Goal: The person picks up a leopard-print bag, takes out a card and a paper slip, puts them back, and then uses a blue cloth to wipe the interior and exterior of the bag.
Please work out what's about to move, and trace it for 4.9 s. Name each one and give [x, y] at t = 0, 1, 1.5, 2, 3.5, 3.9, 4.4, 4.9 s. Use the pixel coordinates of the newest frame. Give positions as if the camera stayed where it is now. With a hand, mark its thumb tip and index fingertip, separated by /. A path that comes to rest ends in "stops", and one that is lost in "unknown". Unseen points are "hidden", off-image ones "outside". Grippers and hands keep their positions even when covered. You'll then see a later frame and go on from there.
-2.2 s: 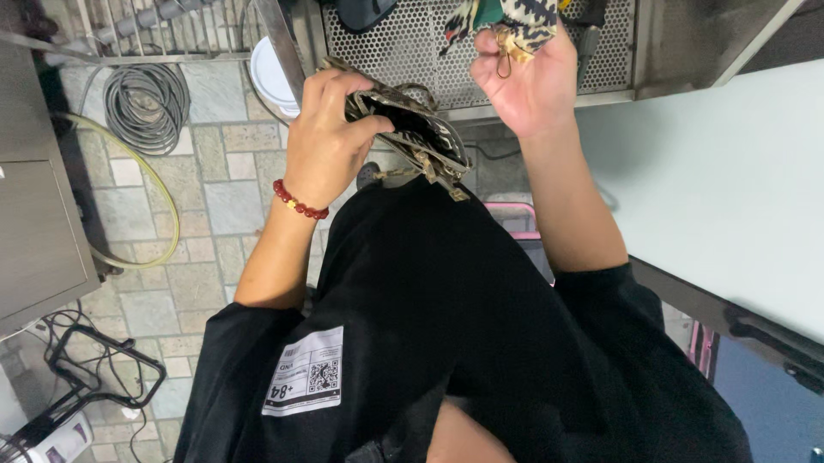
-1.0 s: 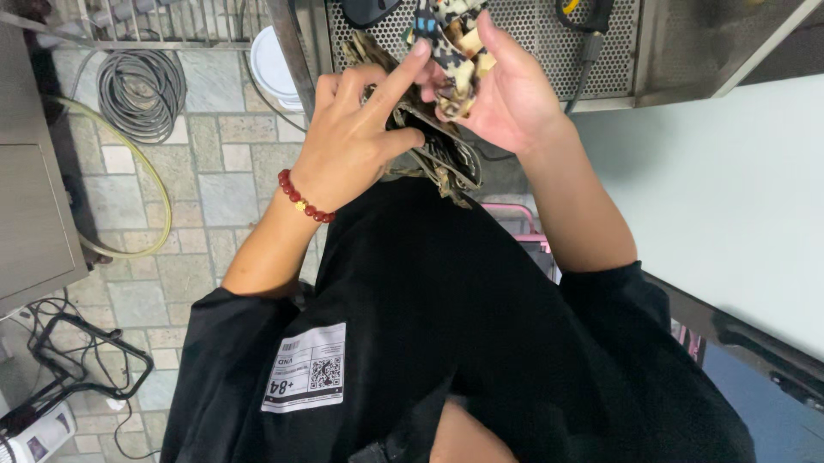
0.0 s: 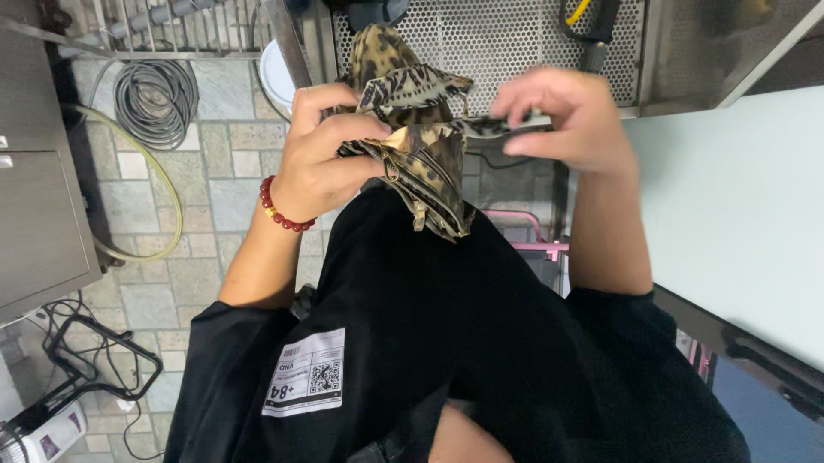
leopard-print bag: [412, 148] [349, 120] [393, 162] [299, 219] [239, 192] [282, 199] [387, 266] [402, 230]
patterned multicolor scarf: [425, 100] [362, 81] [326, 70] [236, 151] hidden hidden hidden hidden
thin leopard-print strap: hidden [411, 111] [371, 129] [329, 147] hidden [261, 98] hidden hidden
left hand: [387, 168]/[381, 165] [317, 138]/[331, 126] [357, 148]/[371, 139] [249, 232]/[250, 224] [227, 216]/[232, 201] [252, 222]/[259, 205] [330, 267]/[334, 251] [330, 267]/[337, 271]

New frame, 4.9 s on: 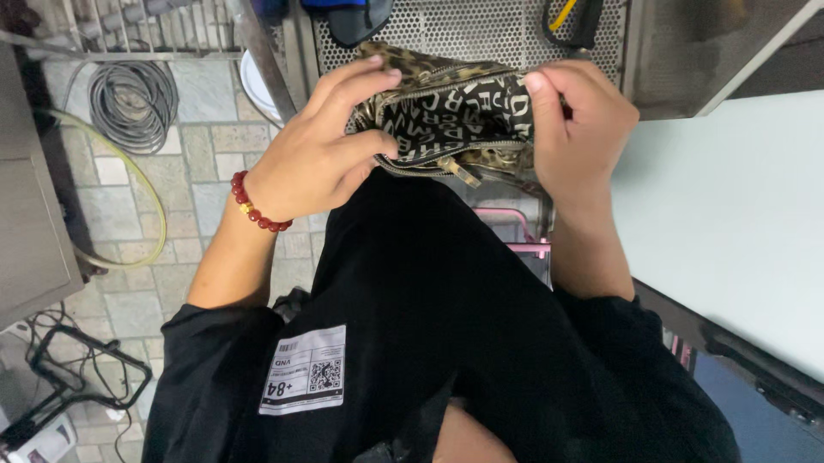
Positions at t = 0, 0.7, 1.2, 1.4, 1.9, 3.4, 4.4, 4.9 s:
leopard-print bag: [451, 116] [445, 82] [454, 41] [471, 41] [484, 22] [449, 31] [436, 43] [433, 72]
left hand: [378, 161]/[387, 160] [370, 71]/[354, 11] [407, 59]/[428, 25] [420, 74]/[444, 9] [424, 78]/[426, 66] [410, 65]/[421, 39] outside [413, 1]/outside
right hand: [535, 77]/[535, 77] [528, 59]/[526, 68] [506, 28]/outside outside outside [477, 57]/[492, 49] [497, 77]/[502, 64] [475, 31]/[472, 4]

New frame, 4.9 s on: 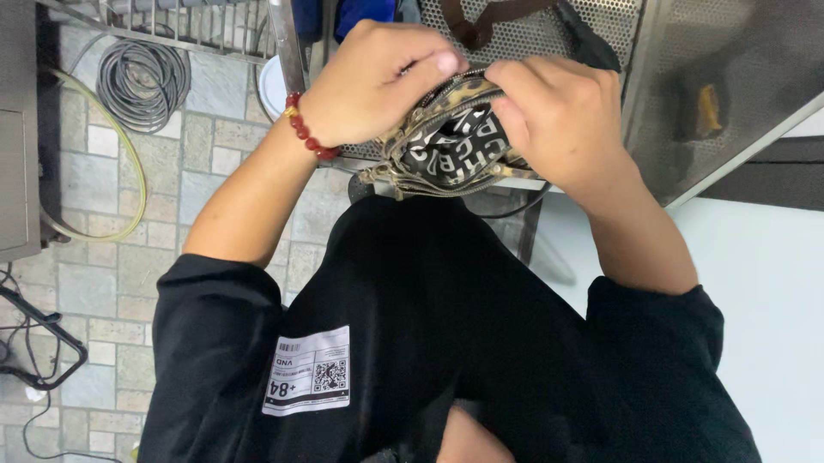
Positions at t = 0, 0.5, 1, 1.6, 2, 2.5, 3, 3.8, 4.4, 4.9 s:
leopard-print bag: [451, 131] [441, 89] [470, 93] [445, 111] [447, 111] [482, 112] [468, 122] [486, 158] [481, 145] [479, 122]
thin leopard-print strap: hidden [512, 32] hidden hidden hidden [446, 67] [439, 67] [425, 68] [427, 56] [431, 55]
left hand: [446, 68]/[458, 60] [388, 39]/[391, 27] [434, 111]/[431, 76] [403, 91]/[387, 83] [408, 99]/[403, 90] [470, 154]/[455, 124] [436, 107]/[427, 104] [479, 146]/[464, 132] [472, 144]/[453, 144] [467, 140]/[453, 137]
right hand: [496, 100]/[498, 78] [442, 192]/[454, 128] [477, 133]/[469, 120] [492, 138]/[485, 133] [484, 145]/[482, 126] [491, 151]/[489, 129] [497, 167]/[489, 168] [502, 166]/[503, 160] [497, 159]/[502, 167] [510, 137]/[538, 108]

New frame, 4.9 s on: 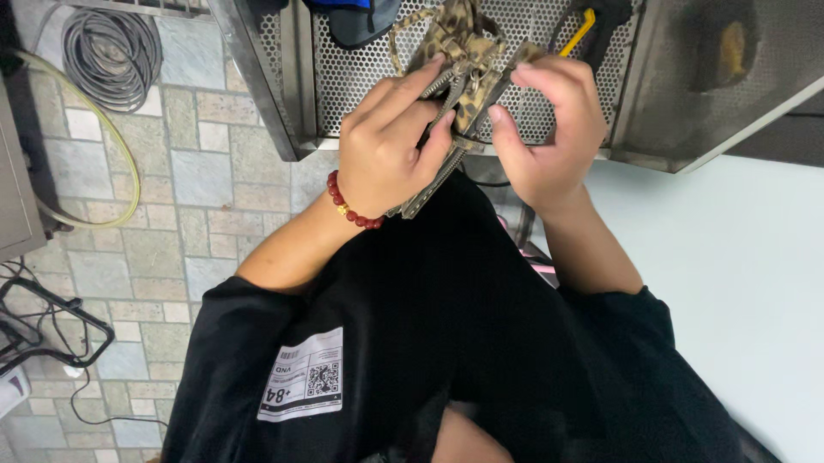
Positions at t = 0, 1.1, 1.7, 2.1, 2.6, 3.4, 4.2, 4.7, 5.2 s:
leopard-print bag: [461, 96] [451, 89] [455, 114] [457, 132] [452, 128] [375, 80] [383, 22] [365, 43] [382, 63]
thin leopard-print strap: [400, 26] [501, 108] [510, 137] [516, 154] [427, 66] [486, 93] outside [476, 3] [465, 19]
left hand: [449, 117]/[435, 116] [454, 122]/[435, 107] [454, 124]/[440, 113] [458, 135]/[440, 122] [459, 132]/[434, 123] [375, 29]/[360, 39] outside [292, 18]/[289, 11] [329, 15]/[317, 4]
right hand: [496, 110]/[523, 76] [480, 106]/[495, 90] [489, 128]/[499, 127] [497, 147]/[496, 136] [481, 150]/[499, 135] [547, 14]/[545, 1] [444, 63]/[452, 36] [432, 91]/[441, 74] [439, 112]/[436, 99]

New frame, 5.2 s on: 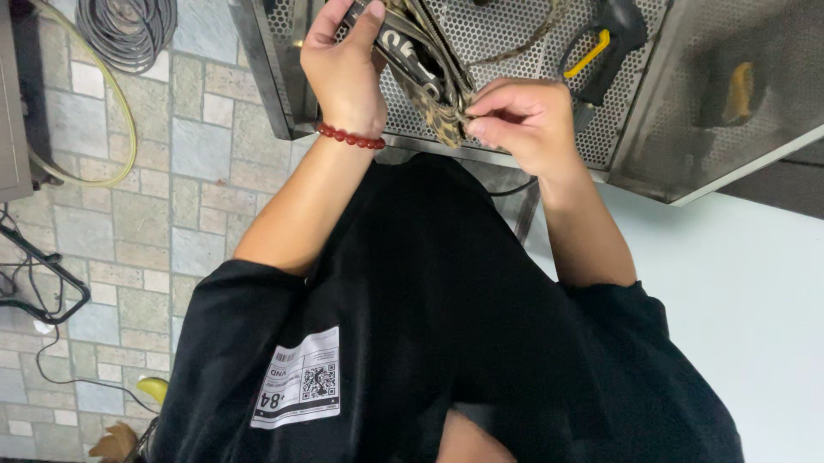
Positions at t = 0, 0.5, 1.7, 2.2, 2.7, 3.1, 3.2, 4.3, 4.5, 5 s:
leopard-print bag: [422, 67] [423, 75] [404, 75] [420, 78] [420, 92] [424, 116] [439, 118] [468, 109] [465, 116] [488, 106]
thin leopard-print strap: [528, 44] [519, 75] [533, 40] stops
left hand: [376, 7]/outside [398, 25]/[378, 5] [372, 65]/[361, 33] [427, 84]/[407, 62] [399, 45]/[382, 26] unknown
right hand: [473, 127]/[473, 113] [450, 146]/[446, 139] [450, 65]/[452, 57] [451, 82]/[449, 73] [443, 88]/[445, 77] [462, 113]/[462, 104] [469, 99]/[473, 92] [521, 95]/[509, 55] [527, 104]/[500, 66] [522, 95]/[508, 56]

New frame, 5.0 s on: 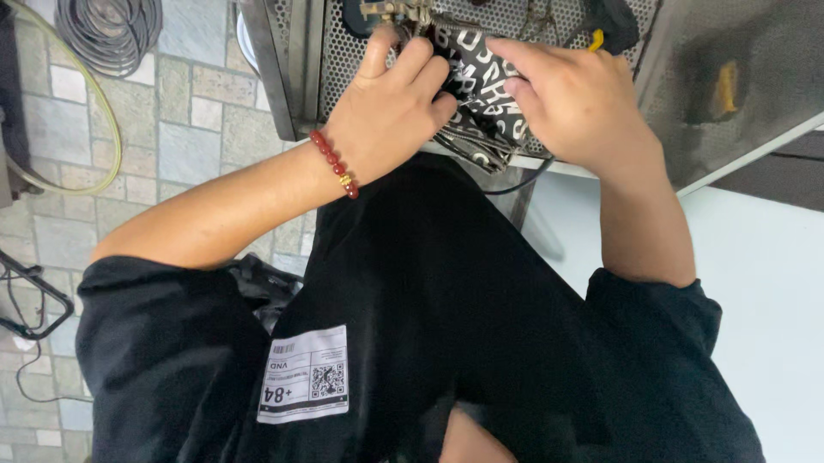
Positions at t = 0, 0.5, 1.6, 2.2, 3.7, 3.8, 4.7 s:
leopard-print bag: [476, 93] [485, 104] [447, 96] [458, 101] [489, 84] [490, 83] [484, 107]
left hand: [434, 107]/[424, 107] [434, 107]/[470, 85] [429, 148]/[425, 153] [425, 159]/[417, 170] [473, 174]/[462, 178] [473, 178]/[458, 188] [443, 134]/[409, 34]
right hand: [509, 81]/[494, 41] [526, 79]/[518, 52] [452, 131]/[473, 92] [453, 136]/[474, 113] [524, 171]/[532, 144] [522, 166]/[537, 143] [476, 134]/[518, 91]

